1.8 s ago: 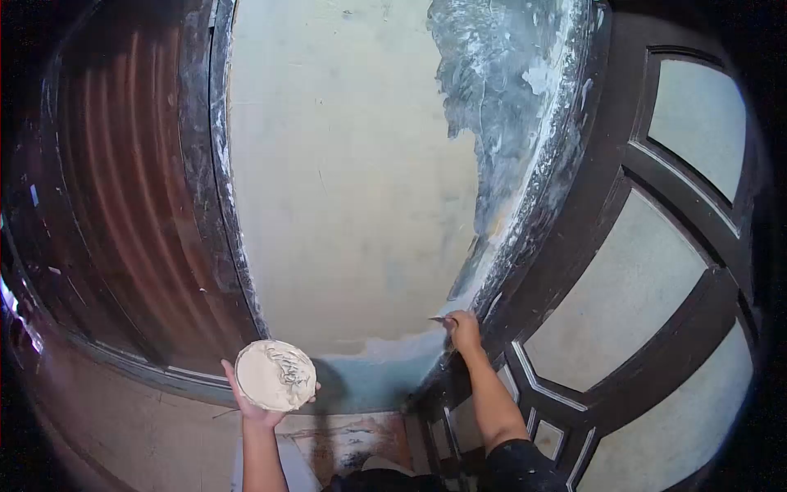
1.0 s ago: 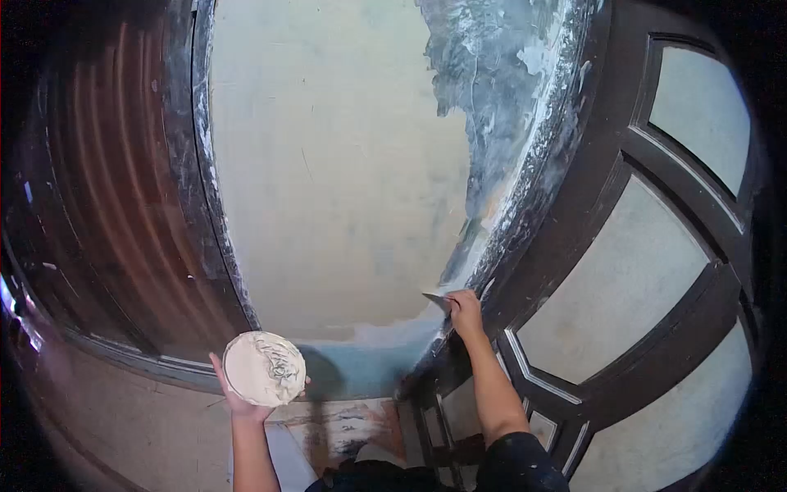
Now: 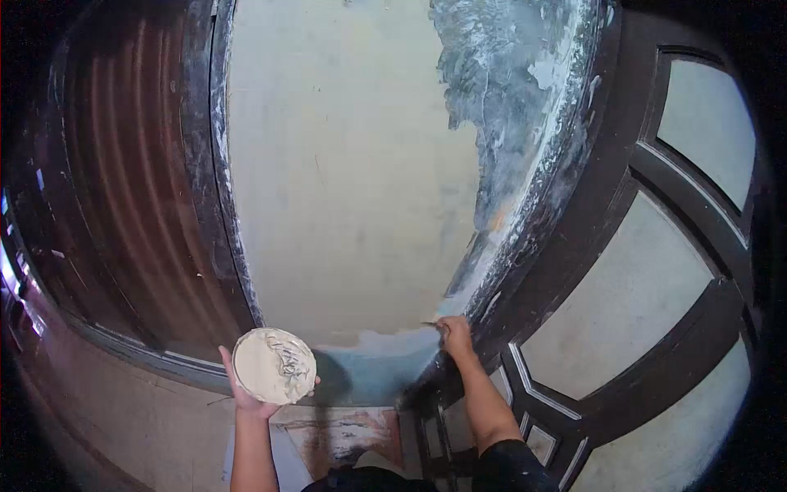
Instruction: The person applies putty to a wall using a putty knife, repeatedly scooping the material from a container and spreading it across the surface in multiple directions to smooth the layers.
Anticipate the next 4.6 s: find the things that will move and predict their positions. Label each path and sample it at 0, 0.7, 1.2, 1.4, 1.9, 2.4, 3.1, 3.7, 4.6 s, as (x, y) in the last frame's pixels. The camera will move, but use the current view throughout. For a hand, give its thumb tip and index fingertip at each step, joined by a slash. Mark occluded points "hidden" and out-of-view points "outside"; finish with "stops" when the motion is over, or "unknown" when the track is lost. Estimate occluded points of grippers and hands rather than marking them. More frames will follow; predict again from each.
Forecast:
round tub of cream putty: (274, 365) (281, 367) (308, 360) (313, 362) (321, 383) (274, 421) (226, 420) (227, 422) (218, 426)
red flat putty scraper: (434, 325) (448, 294) (366, 351) (365, 355) (361, 370) (372, 337) (342, 332) (337, 339) (338, 326)
left hand: (216, 347)/(278, 331) (220, 342)/(293, 331) (246, 334)/(312, 321) (252, 336)/(317, 323) (258, 360)/(327, 345) (219, 413)/(270, 389) (179, 418)/(219, 393) (178, 419)/(217, 394) (171, 426)/(202, 399)
right hand: (442, 325)/(439, 322) (463, 303)/(452, 295) (380, 383)/(362, 374) (385, 383)/(363, 378) (382, 384)/(366, 379) (385, 342)/(379, 336) (349, 334)/(347, 333) (343, 341)/(341, 339) (344, 330)/(343, 329)

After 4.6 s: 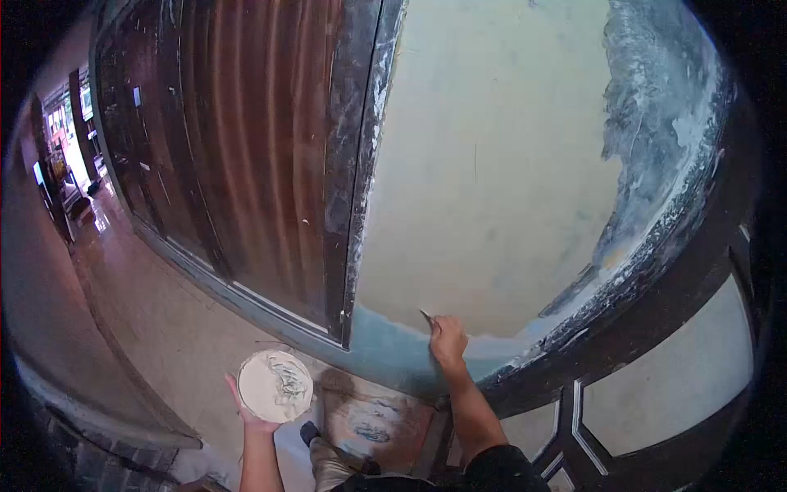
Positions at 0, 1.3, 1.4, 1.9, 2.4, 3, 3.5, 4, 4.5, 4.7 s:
round tub of cream putty: (275, 386) (283, 394) (280, 395) (325, 380) (397, 380) (405, 380) (367, 394) (323, 395) (311, 390) (309, 393)
red flat putty scraper: (429, 319) (445, 323) (445, 323) (468, 324) (473, 386) (468, 392) (489, 338) (460, 327) (450, 331) (454, 325)
left hand: (224, 374)/(268, 356) (227, 382)/(277, 363) (226, 382)/(277, 363) (260, 360)/(330, 342) (336, 346)/(414, 342) (349, 343)/(421, 344) (304, 365)/(376, 354) (264, 375)/(325, 360) (252, 374)/(310, 358) (253, 375)/(307, 359)
right hand: (433, 324)/(432, 323) (448, 328)/(445, 327) (452, 329)/(450, 327) (478, 331)/(471, 327) (483, 416)/(470, 411) (482, 417)/(469, 413) (502, 347)/(496, 343) (468, 333)/(464, 331) (458, 334)/(454, 332) (459, 330)/(458, 329)

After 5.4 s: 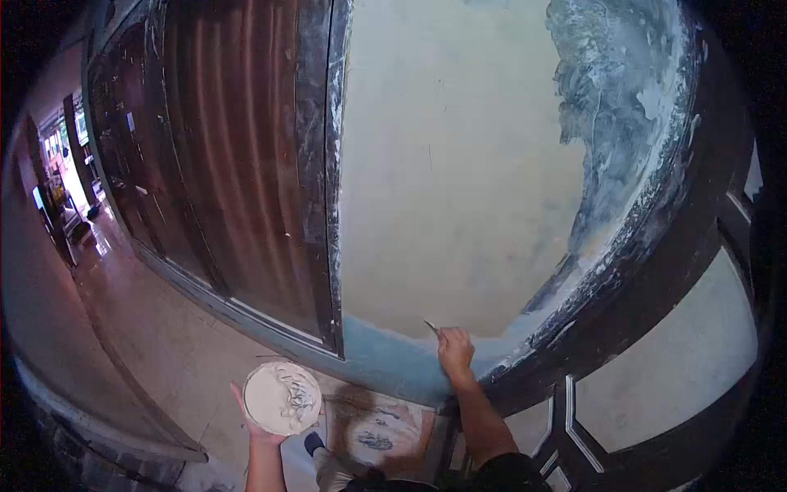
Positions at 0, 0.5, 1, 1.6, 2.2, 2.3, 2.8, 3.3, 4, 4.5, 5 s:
round tub of cream putty: (283, 399) (303, 385) (354, 375) (370, 381) (329, 383) (318, 384) (303, 374) (299, 381) (289, 388) (287, 390) (338, 379)
red flat putty scraper: (434, 328) (430, 327) (419, 383) (427, 394) (452, 345) (445, 343) (442, 332) (439, 340) (449, 341) (448, 337) (437, 343)
left hand: (229, 384)/(283, 367) (244, 368)/(303, 353) (296, 343)/(364, 337) (314, 348)/(380, 343) (271, 362)/(326, 348) (263, 364)/(315, 348) (250, 356)/(301, 343) (246, 367)/(295, 349) (235, 371)/(292, 356) (234, 375)/(290, 358) (278, 358)/(337, 344)
right hand: (441, 335)/(440, 333) (445, 336)/(434, 329) (435, 411)/(421, 406) (446, 412)/(434, 407) (460, 345)/(459, 342) (451, 347)/(450, 345) (451, 335)/(449, 333) (447, 343)/(444, 343) (452, 343)/(450, 343) (453, 341)/(452, 341) (450, 358)/(441, 352)

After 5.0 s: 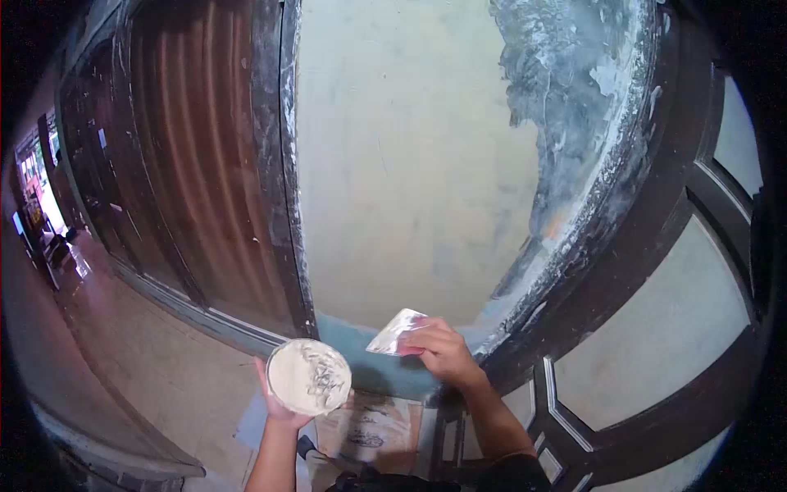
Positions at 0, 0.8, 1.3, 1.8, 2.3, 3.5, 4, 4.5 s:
round tub of cream putty: (309, 378) (353, 370) (355, 372) (350, 375) (295, 388) (268, 390) stops
red flat putty scraper: (401, 335) (410, 375) (410, 378) (415, 353) (424, 328) (424, 323) (423, 333) (436, 321)
left hand: (249, 361)/(304, 343) (296, 343)/(362, 334) (300, 347)/(360, 337) (292, 353)/(363, 343) (241, 375)/(293, 356) (218, 379)/(266, 360) (217, 380)/(270, 362) (221, 381)/(272, 363)
right hand: (416, 349)/(406, 343) (431, 396)/(417, 392) (436, 391)/(419, 387) (435, 359)/(425, 354) (428, 328)/(430, 327) (433, 327)/(432, 327) (430, 336)/(431, 334) (441, 328)/(444, 327)

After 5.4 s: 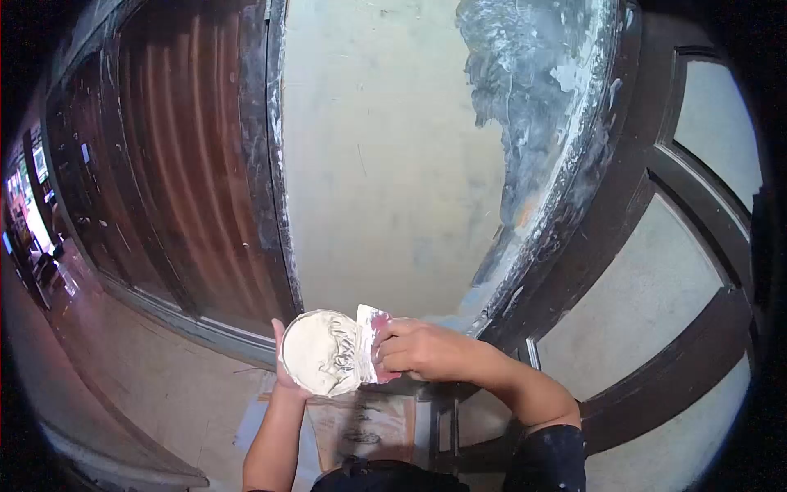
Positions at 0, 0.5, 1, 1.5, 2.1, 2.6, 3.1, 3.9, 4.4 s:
round tub of cream putty: (323, 353) (315, 359) (315, 363) (321, 366) (303, 366) (296, 382) (292, 387) (271, 360) (299, 348)
red flat putty scraper: (379, 344) (359, 361) (357, 370) (365, 362) (407, 329) (399, 332) (410, 319) (403, 317) (330, 306)
left hand: (272, 319)/(331, 316) (269, 321)/(326, 322) (267, 330)/(323, 327) (271, 334)/(333, 332) (255, 348)/(307, 336) (249, 365)/(293, 352) (243, 371)/(284, 358) (227, 344)/(271, 330) (251, 323)/(299, 313)
right hand: (399, 368)/(391, 366) (380, 384)/(370, 383) (382, 385)/(363, 381) (384, 374)/(378, 369) (413, 328)/(413, 328) (405, 329)/(402, 327) (415, 318)/(416, 318) (410, 317)/(410, 313) (345, 337)/(334, 328)

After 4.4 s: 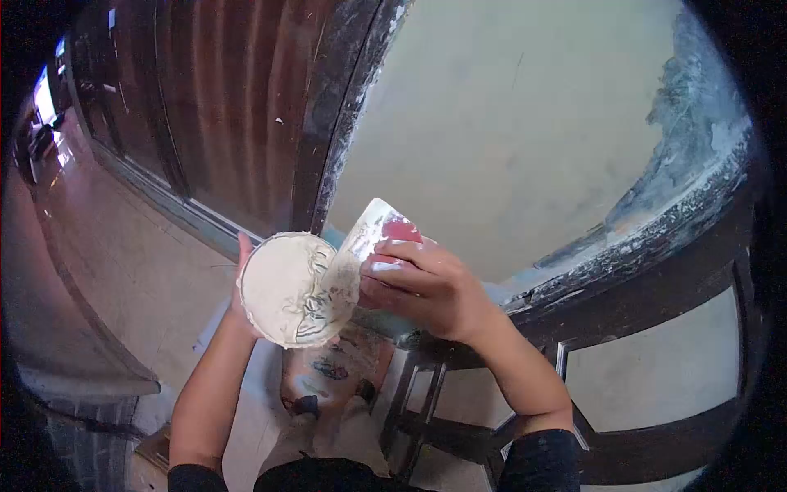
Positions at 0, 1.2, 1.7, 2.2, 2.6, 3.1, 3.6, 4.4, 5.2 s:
round tub of cream putty: (299, 290) (323, 305) (278, 313) (271, 321) (273, 318) (270, 319) (270, 320) (321, 297) (346, 300)
red flat putty scraper: (376, 248) (411, 275) (438, 282) (441, 279) (434, 287) (444, 275) (442, 286) (415, 287) (414, 285)
left hand: (237, 233)/(314, 237) (266, 244)/(339, 259) (225, 269)/(279, 266) (220, 278)/(275, 280) (225, 275)/(279, 283) (218, 277)/(273, 278) (214, 279)/(267, 275) (252, 229)/(349, 245) (280, 220)/(379, 247)
right hand: (384, 306)/(373, 287) (421, 303)/(421, 293) (446, 287)/(444, 283) (447, 285)/(446, 281) (442, 291)/(441, 287) (450, 280)/(449, 277) (448, 292)/(449, 288) (426, 338)/(415, 322) (413, 337)/(410, 325)

